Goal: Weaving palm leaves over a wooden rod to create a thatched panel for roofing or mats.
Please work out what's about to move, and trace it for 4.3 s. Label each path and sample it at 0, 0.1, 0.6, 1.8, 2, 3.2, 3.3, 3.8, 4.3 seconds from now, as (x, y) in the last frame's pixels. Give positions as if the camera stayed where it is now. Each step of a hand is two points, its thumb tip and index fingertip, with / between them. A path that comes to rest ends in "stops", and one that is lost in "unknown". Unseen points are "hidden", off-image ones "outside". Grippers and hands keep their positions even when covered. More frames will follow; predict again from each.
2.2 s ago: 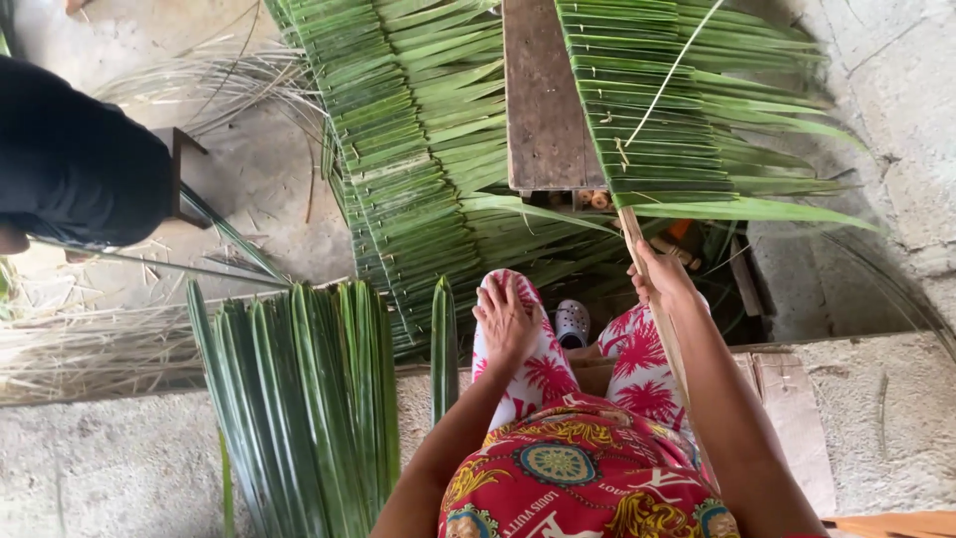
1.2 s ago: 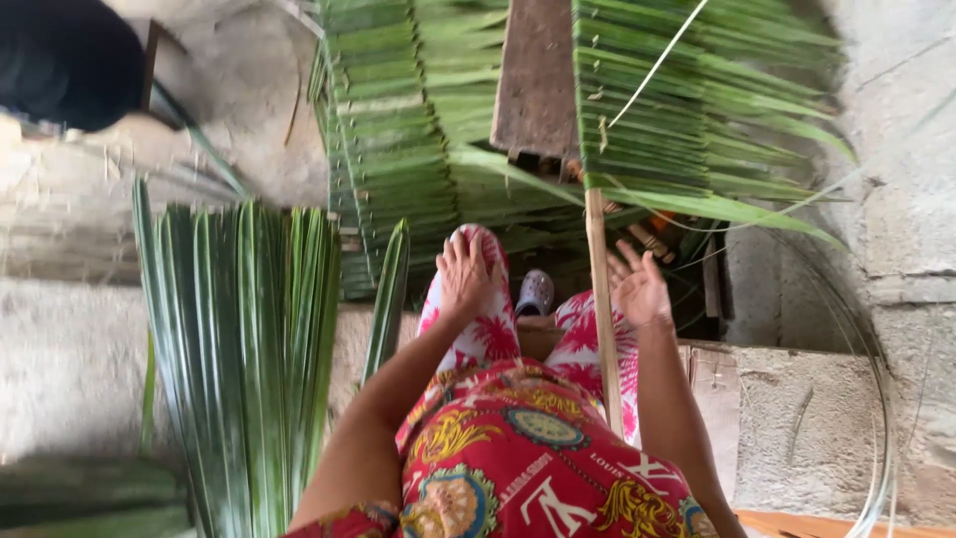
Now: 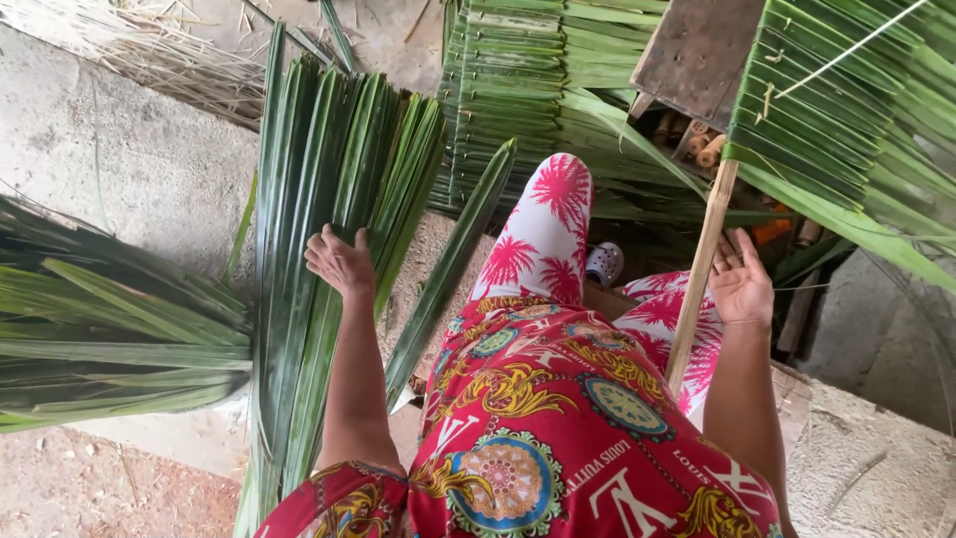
long green palm leaf: hidden hidden (344, 210) (510, 241) (507, 246) (523, 264) (525, 264) (525, 265) (515, 265)
long green palm leaf: hidden hidden hidden hidden hidden (437, 197) (437, 197) (429, 232) (357, 132)
narrow dark green palm leaf: (451, 272) (451, 272) (451, 272) (451, 272) (451, 272) (464, 248) (511, 190) stops
left hand: (361, 232)/(326, 226) (361, 231)/(326, 225) (344, 229)/(325, 226) (475, 260)/(474, 246) (467, 250)/(463, 241) (464, 224)/(454, 218) (445, 223)/(436, 225) (444, 243)/(414, 239) (365, 148)/(347, 112)
right hand: (750, 246)/(742, 227) (751, 246)/(744, 227) (752, 254)/(744, 237) (531, 223)/(517, 209) (519, 219)/(510, 207) (523, 248)/(519, 245) (524, 252)/(519, 248) (523, 258)/(518, 252) (518, 260)/(513, 249)

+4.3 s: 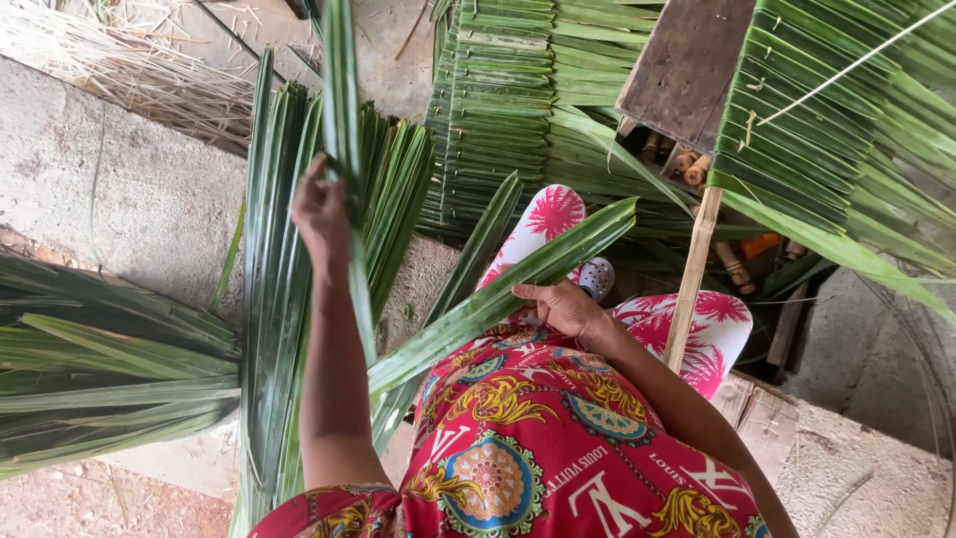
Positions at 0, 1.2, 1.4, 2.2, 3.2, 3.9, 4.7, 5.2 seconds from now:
thatch panel on wooden rod: (799, 117) (799, 117) (799, 117) (799, 117) (805, 141) stops
long green palm leaf: (505, 296) (526, 265) (528, 262) (601, 201) (621, 207) (607, 204) (737, 246) (740, 250)
long green palm leaf: (344, 172) (519, 253) (521, 250) (606, 187) (630, 196) (614, 194) (751, 239) (752, 243)
left hand: (352, 185)/(334, 151) (507, 262)/(515, 232) (511, 261)/(521, 232) (666, 250)/(695, 200) (684, 237)/(708, 201) (681, 213)/(657, 210) (706, 207)/(684, 210) (697, 209)/(677, 206)
right hand: (508, 291)/(503, 279) (543, 242)/(542, 239) (550, 242)/(550, 249) (748, 252)/(740, 255) (720, 219)/(700, 236) (711, 214)/(706, 233) (722, 212)/(702, 238) (797, 252)/(752, 255)

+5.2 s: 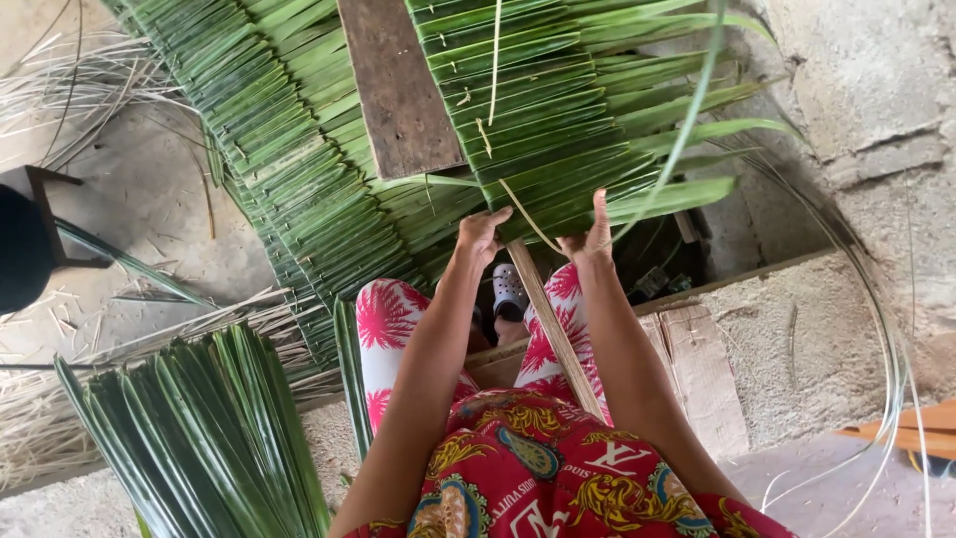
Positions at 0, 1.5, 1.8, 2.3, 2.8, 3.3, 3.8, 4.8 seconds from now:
thatch panel on wooden rod: (538, 105) (526, 98) (525, 96) (529, 101) (529, 98) (529, 94) (525, 90) (522, 81)
long green palm leaf: (568, 214) (571, 216) (570, 215) (570, 212) (567, 191) (563, 189) stops
long green palm leaf: (568, 206) (567, 209) (566, 208) (566, 205) (562, 182) (559, 181) stops
left hand: (510, 208)/(499, 211) (497, 202)/(500, 210) (488, 201)/(494, 210) (476, 241)/(498, 243) (489, 227)/(522, 231) (478, 214)/(511, 225) (501, 186)/(498, 200) (480, 143)/(472, 139)
right hand: (602, 192)/(581, 208) (577, 209)/(587, 220) (577, 211)/(586, 220) (577, 205)/(589, 221) (573, 177)/(593, 199) (573, 172)/(587, 193) (578, 180)/(577, 196) (520, 183)/(527, 202)

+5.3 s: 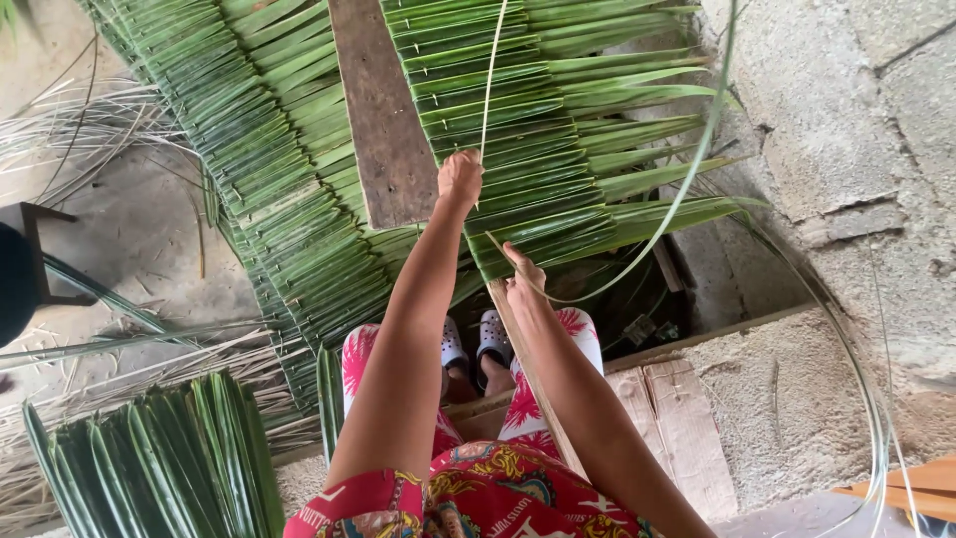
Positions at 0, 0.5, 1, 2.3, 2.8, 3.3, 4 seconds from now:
thatch panel on wooden rod: (508, 142) (512, 144) (512, 150) (518, 135) (536, 117) (531, 122) (522, 131)
thin pale binding strip: (705, 134) (425, 168) (475, 162) (464, 157) (497, 114) (516, 167) (682, 72)
long green palm leaf: (556, 247) (553, 246) (552, 243) (560, 236) (578, 216) (576, 225) (565, 226)
long green palm leaf: (553, 238) (550, 237) (548, 234) (557, 227) (574, 207) (572, 216) (562, 217)
left hand: (483, 168)/(481, 167) (482, 175)/(481, 185) (491, 225)/(486, 228) (503, 233)/(492, 234) (505, 223)/(512, 220) (472, 259)/(488, 251) (495, 252)/(501, 254)
right hand: (505, 243)/(523, 263) (508, 240)/(519, 257) (503, 235)/(519, 259) (507, 232)/(517, 247) (511, 198)/(532, 219) (510, 205)/(538, 225) (501, 209)/(532, 234)

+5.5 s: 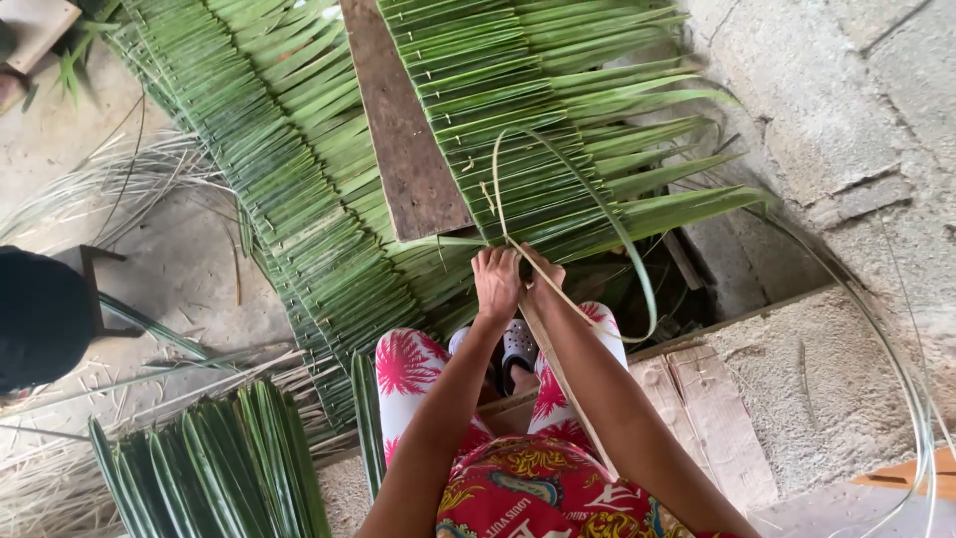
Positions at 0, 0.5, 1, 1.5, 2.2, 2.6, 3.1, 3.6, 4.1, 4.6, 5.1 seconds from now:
thatch panel on wooden rod: (515, 138) (514, 146) (525, 142) (524, 151) (521, 150) (519, 148) (524, 153) (527, 155) (524, 158) stops
thin pale binding strip: (560, 157) (538, 223) (467, 131) (495, 146) (475, 189) (497, 187) (498, 186) (498, 116) (481, 135) stops
left hand: (520, 255)/(518, 259) (463, 209)/(477, 207) outside/(360, 6) (499, 186)/(500, 187) (499, 205)/(499, 207) (512, 232)/(501, 227) (514, 268)/(514, 264) (556, 206)/(549, 233) (505, 258)/(523, 235) (531, 244)/(534, 243) (567, 293)/(571, 287)
right hand: (521, 248)/(526, 260) (516, 242)/(530, 260) (521, 246)/(539, 264) (522, 241)/(539, 262) (523, 245)/(540, 267) (522, 249)/(538, 268) (518, 253)/(531, 268) (517, 251)/(530, 266) (520, 250)/(534, 270) (534, 241)/(513, 271) (520, 237)/(500, 262)

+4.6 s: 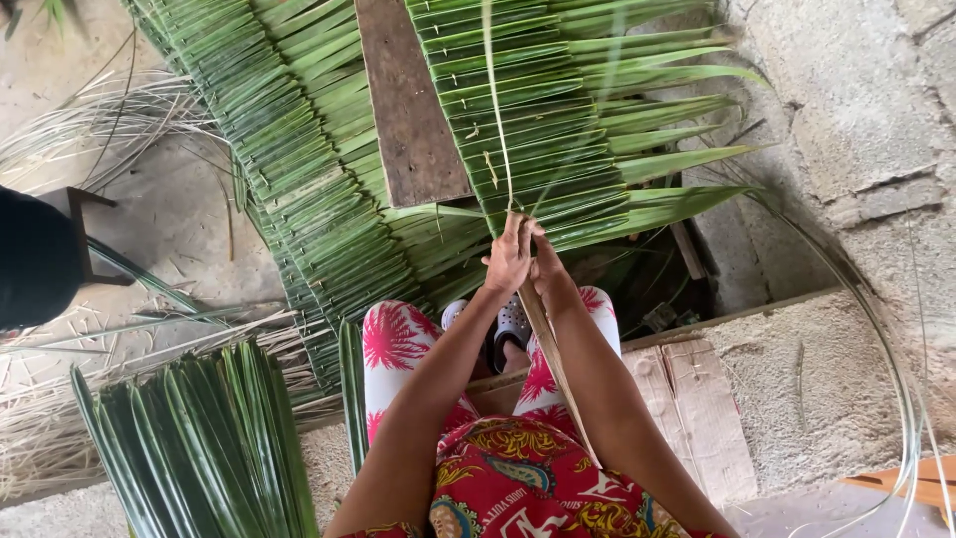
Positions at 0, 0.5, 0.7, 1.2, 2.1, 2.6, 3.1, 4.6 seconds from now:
thatch panel on wooden rod: (535, 127) (529, 130) (531, 129) (532, 120) (531, 111) (505, 97) (514, 114) (514, 114)
thin pale binding strip: (494, 97) (492, 97) (500, 93) (498, 78) stops
long green palm leaf: (580, 227) (573, 229) (570, 228) (569, 224) (567, 204) stops
long green palm leaf: (577, 218) (570, 220) (567, 219) (565, 215) (565, 194) stops
left hand: (533, 222)/(535, 221) (565, 277)/(569, 271) (579, 317)/(585, 317) (585, 338)/(591, 338) (423, 327)/(401, 304) (423, 322)/(405, 306) (412, 323)/(396, 314) (197, 526)/outside
right hand: (536, 218)/(513, 246) (523, 214)/(499, 238) (526, 212)/(513, 233) (525, 212)/(511, 232) (531, 236)/(524, 270) (509, 213)/(491, 241) (585, 269)/(581, 252) (599, 265)/(588, 252)

